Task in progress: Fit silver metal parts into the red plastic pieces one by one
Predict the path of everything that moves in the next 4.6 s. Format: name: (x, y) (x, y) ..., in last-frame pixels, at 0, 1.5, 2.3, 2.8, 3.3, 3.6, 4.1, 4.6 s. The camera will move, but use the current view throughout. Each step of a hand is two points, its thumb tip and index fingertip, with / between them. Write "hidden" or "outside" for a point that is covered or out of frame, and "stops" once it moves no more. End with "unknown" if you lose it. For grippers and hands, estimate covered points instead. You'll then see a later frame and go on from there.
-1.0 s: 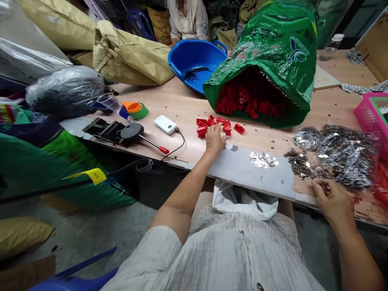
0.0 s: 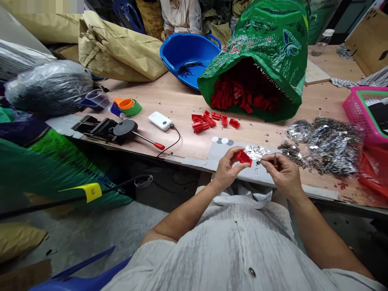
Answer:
red plastic piece: (244, 158) (247, 175) (252, 170) (252, 178) (246, 173) (246, 172) (245, 167) (248, 168)
small yellow-handled screwdriver: (273, 163) (268, 165) (269, 167) (269, 175) (273, 160) (268, 158) (270, 162) (265, 168)
left hand: (249, 163)/(245, 151) (247, 166)/(256, 158) (254, 175)/(255, 166) (256, 185)/(256, 175) (247, 176)/(247, 165) (246, 174)/(247, 160) (248, 172)/(247, 162) (251, 174)/(252, 160)
right hand: (262, 162)/(262, 162) (259, 168)/(255, 167) (258, 170)/(265, 171) (258, 178)/(260, 173) (266, 164)/(264, 162) (265, 158)/(262, 158) (258, 165)/(260, 163) (252, 171)/(257, 171)

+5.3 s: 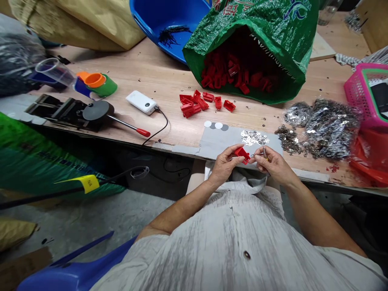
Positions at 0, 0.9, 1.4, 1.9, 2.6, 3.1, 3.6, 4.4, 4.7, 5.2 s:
red plastic piece: (242, 154) (236, 154) (236, 154) (239, 157) (240, 166) hidden hidden hidden hidden hidden
small yellow-handled screwdriver: (265, 153) (252, 161) (246, 162) (252, 163) (255, 166) (304, 157) (309, 152) (308, 154) (306, 154) (305, 158)
left hand: (245, 158)/(243, 146) (241, 162)/(244, 151) (241, 161)/(243, 154) (237, 151)/(234, 156) (242, 165)/(237, 168) (236, 174)/(233, 168) (235, 175)/(235, 169) (191, 114)/(184, 99) (199, 112)/(189, 93) (205, 121)/(201, 109)
right hand: (255, 155)/(257, 157) (248, 162)/(244, 160) (246, 161)/(242, 161) (247, 165)/(241, 153) (252, 161)/(242, 158) (299, 157)/(297, 154) (306, 152)/(304, 147) (301, 155)/(300, 154) (298, 156)/(299, 155) (298, 159)/(299, 156)

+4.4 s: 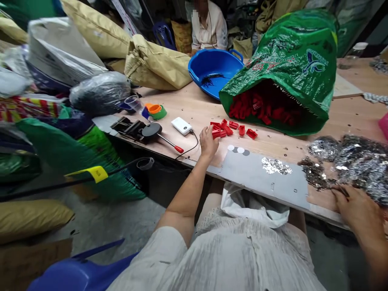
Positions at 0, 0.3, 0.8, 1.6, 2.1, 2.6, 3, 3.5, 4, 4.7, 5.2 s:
red plastic piece: (252, 134) (252, 134) (252, 134) (251, 134) (243, 142) (247, 142) (260, 161) (264, 177) (266, 185) (268, 190) (272, 185)
red plastic piece: hidden hidden (231, 136) (229, 156) stops
bunch of red plastic pieces: (221, 129) (222, 129) (227, 132) (217, 148) stops
small yellow-handled screwdriver: (343, 192) (339, 192) (338, 196) (327, 195) (327, 196) (332, 195) (321, 189) (292, 178) (289, 187) (285, 179) (288, 182)
left hand: (219, 137)/(215, 126) (225, 136)/(219, 121) (230, 144)/(227, 134) (253, 142)/(252, 128) (242, 144)/(241, 141) (250, 142)/(249, 140) (258, 156)/(263, 153) (262, 170)/(264, 170) (266, 175)/(264, 179) (270, 180)/(269, 182) (273, 188)/(273, 182)
right hand: (333, 191)/(332, 190) (329, 192)/(330, 191) (329, 195)/(330, 192) (320, 193)/(323, 188) (320, 192)/(322, 188) (325, 193)/(326, 187) (310, 183)/(309, 180) (282, 177)/(279, 174) (278, 184)/(271, 182) (275, 185)/(279, 185) (275, 184)/(282, 186)

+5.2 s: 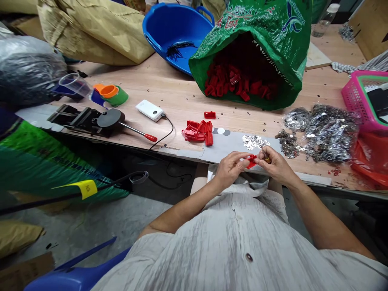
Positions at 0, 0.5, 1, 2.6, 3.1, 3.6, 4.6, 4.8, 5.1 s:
red plastic piece: (251, 161) (247, 168) (244, 167) (236, 161) (238, 161) (238, 161) (236, 156) stops
small yellow-handled screwdriver: (266, 156) (264, 164) (261, 162) hidden hidden hidden (253, 161) stops
left hand: (251, 163)/(252, 158) (252, 175)/(251, 164) (245, 172)/(244, 162) (237, 161)/(238, 151) (238, 162)/(241, 148) (239, 163)/(241, 149) (241, 163)/(242, 153) stops
right hand: (254, 160)/(260, 161) (252, 167)/(256, 162) (252, 166)/(251, 161) unknown

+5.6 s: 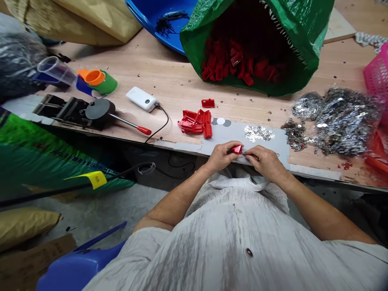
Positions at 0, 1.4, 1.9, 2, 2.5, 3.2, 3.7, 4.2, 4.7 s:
red plastic piece: (236, 150) (239, 157) (240, 172) (238, 168) hidden hidden hidden hidden hidden
red plastic piece: (207, 131) (207, 131) (207, 131) (207, 131) (207, 131) (207, 131) (208, 131) (232, 144) (247, 153)
small yellow-handled screwdriver: (252, 157) (253, 161) (279, 156) (292, 154) (304, 151) (303, 153) (301, 154) (307, 154) (307, 154)
left hand: (243, 157)/(243, 148) (237, 149)/(237, 154) (240, 167)/(237, 168) (238, 167)/(235, 165) (240, 172)/(240, 169) (207, 138)/(204, 126) (211, 137)/(210, 136) (233, 146)/(224, 147) (249, 160)/(245, 149)
right hand: (248, 156)/(244, 156) (248, 158)/(241, 151) (272, 155)/(268, 152) (286, 154)/(284, 151) (299, 152)/(298, 153) (298, 153)/(294, 151) (297, 155)/(292, 152) (303, 153)/(300, 151) (301, 153)/(300, 151)

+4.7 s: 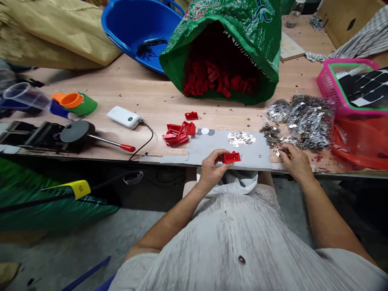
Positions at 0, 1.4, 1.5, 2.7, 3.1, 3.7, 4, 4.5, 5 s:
red plastic piece: (231, 158) (237, 164) (237, 164) (238, 173) (230, 165) (220, 158) (224, 158) (229, 159) (229, 160)
small yellow-handled screwdriver: (285, 152) (258, 159) (259, 159) (251, 163) (250, 154) (242, 144) (244, 147) (244, 152) (245, 152)
left hand: (233, 164)/(228, 154) (239, 168)/(240, 160) (240, 169)/(241, 161) (242, 178)/(242, 169) (231, 171)/(227, 160) (221, 161)/(219, 148) (230, 163)/(225, 153) (233, 162)/(229, 154) (233, 163)/(232, 154)
right hand: (280, 152)/(279, 150) (250, 161)/(244, 159) (250, 161)/(247, 160) (244, 171)/(244, 166) (239, 159)/(238, 155) (238, 146)/(238, 147) (233, 150)/(237, 151) (234, 154)/(234, 154) (233, 154)/(234, 153)

